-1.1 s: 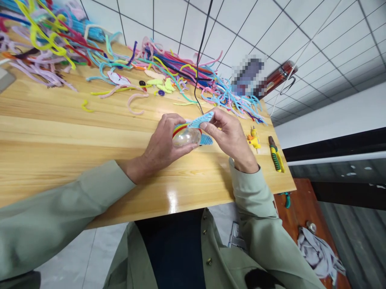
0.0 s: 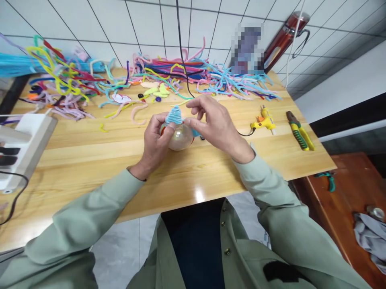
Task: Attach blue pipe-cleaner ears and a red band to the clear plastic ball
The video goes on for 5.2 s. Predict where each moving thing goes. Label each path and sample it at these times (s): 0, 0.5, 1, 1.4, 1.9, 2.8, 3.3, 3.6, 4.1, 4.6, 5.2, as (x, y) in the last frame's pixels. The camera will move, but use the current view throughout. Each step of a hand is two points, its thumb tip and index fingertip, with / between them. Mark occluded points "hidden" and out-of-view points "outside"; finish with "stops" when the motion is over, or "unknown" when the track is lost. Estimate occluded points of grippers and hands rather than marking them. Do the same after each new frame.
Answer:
clear plastic ball with red band: (180, 136) (171, 138) (173, 131) stops
blue pipe-cleaner ear: (174, 116) (155, 120) (150, 123) (150, 121) (151, 122) (149, 124) (149, 123) (149, 124) (150, 124) stops
blue pipe-cleaner ear: (196, 133) (188, 127) (182, 114) stops
left hand: (176, 123)/(171, 123) (160, 125)/(156, 124) (158, 129)/(154, 121) (157, 127)/(153, 123) (159, 126)/(156, 119) (154, 122)/(152, 122) (157, 122)/(154, 119) (157, 122)/(154, 121) (152, 122)/(153, 120) (159, 131)/(151, 125) (158, 134)/(154, 131)
right hand: (184, 124)/(188, 119) (175, 150)/(189, 140) (176, 142)/(179, 123) (167, 141)/(177, 123) stops

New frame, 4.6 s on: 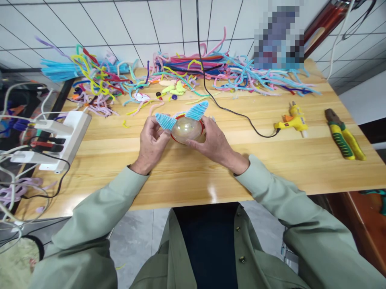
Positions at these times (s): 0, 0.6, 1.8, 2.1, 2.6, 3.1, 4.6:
blue pipe-cleaner ear: (165, 122) (167, 122) (167, 123) (167, 119) (179, 115) (183, 118) (174, 123)
blue pipe-cleaner ear: (197, 111) (198, 111) (198, 112) (198, 106) (208, 106) (212, 117) (202, 114)
left hand: (172, 129)/(166, 123) (172, 131)/(168, 129) (189, 143)/(178, 114) (192, 136)/(179, 111) (201, 131)/(189, 110) (199, 138)/(187, 119) (196, 142)/(182, 115)
right hand: (182, 142)/(191, 120) (182, 142)/(191, 121) (182, 142)/(191, 119) (184, 138)/(194, 112) (211, 115)/(219, 92) (245, 110)/(246, 99) unknown

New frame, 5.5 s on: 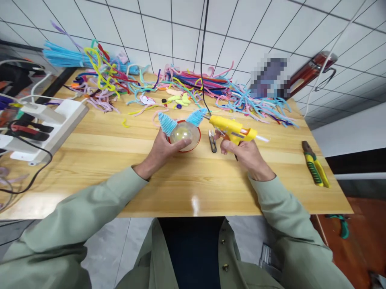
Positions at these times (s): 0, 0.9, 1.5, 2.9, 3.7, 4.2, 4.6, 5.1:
blue pipe-cleaner ear: (167, 124) (175, 132) stops
blue pipe-cleaner ear: (197, 117) (204, 125) stops
yellow hot glue gun: (234, 130) (223, 139) (223, 140) (223, 141) (222, 143) (219, 144) stops
left hand: (192, 139)/(180, 122) (197, 150)/(183, 126) stops
right hand: (221, 141)/(216, 134) (215, 149)/(215, 148) (213, 150)/(216, 151) (214, 150)/(217, 150) (214, 151)/(217, 151) (212, 152)/(215, 150) stops

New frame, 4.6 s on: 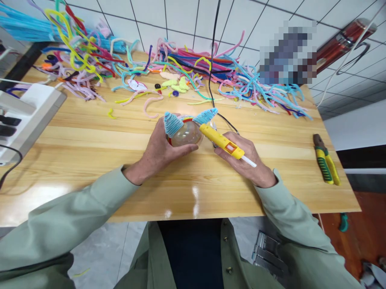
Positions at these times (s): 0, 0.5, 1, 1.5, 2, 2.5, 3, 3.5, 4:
blue pipe-cleaner ear: (173, 124) (173, 124) (172, 124) (171, 123) (168, 121) (170, 121) (180, 127) (197, 139) (179, 123)
yellow hot glue gun: (222, 141) (221, 141) (220, 141) (221, 140) (219, 140) (219, 140) (225, 140) (234, 143) (224, 141)
left hand: (197, 146)/(182, 119) (196, 146)/(181, 119) (196, 146)/(181, 120) (198, 146)/(184, 119) (196, 146)/(182, 118) (198, 146)/(185, 119) (201, 153)/(181, 113) (199, 146)/(181, 111) (197, 148)/(183, 117)
right hand: (214, 151)/(215, 148) (213, 150)/(216, 147) (212, 150)/(215, 146) (211, 148)/(216, 149) (211, 147)/(214, 146) (212, 147)/(215, 147) (213, 145)/(215, 142) (216, 143)/(217, 140) (213, 145)/(215, 141)

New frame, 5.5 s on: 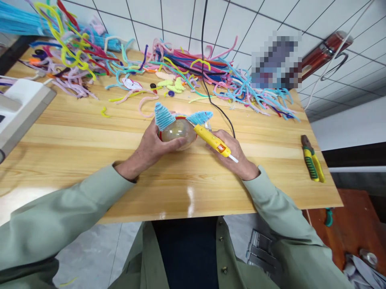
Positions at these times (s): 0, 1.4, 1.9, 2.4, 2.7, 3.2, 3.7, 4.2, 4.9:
blue pipe-cleaner ear: (163, 117) (159, 115) (160, 116) (160, 116) (162, 117) (152, 111) stops
blue pipe-cleaner ear: (200, 118) (197, 115) (198, 117) (198, 116) (200, 118) (191, 107) stops
left hand: (188, 141)/(176, 118) (184, 137)/(175, 120) (185, 139)/(175, 117) (185, 139)/(174, 117) (185, 139)/(176, 119) (176, 127)/(174, 119) (176, 128)/(174, 119) (175, 125)/(174, 117) (172, 125)/(174, 117)

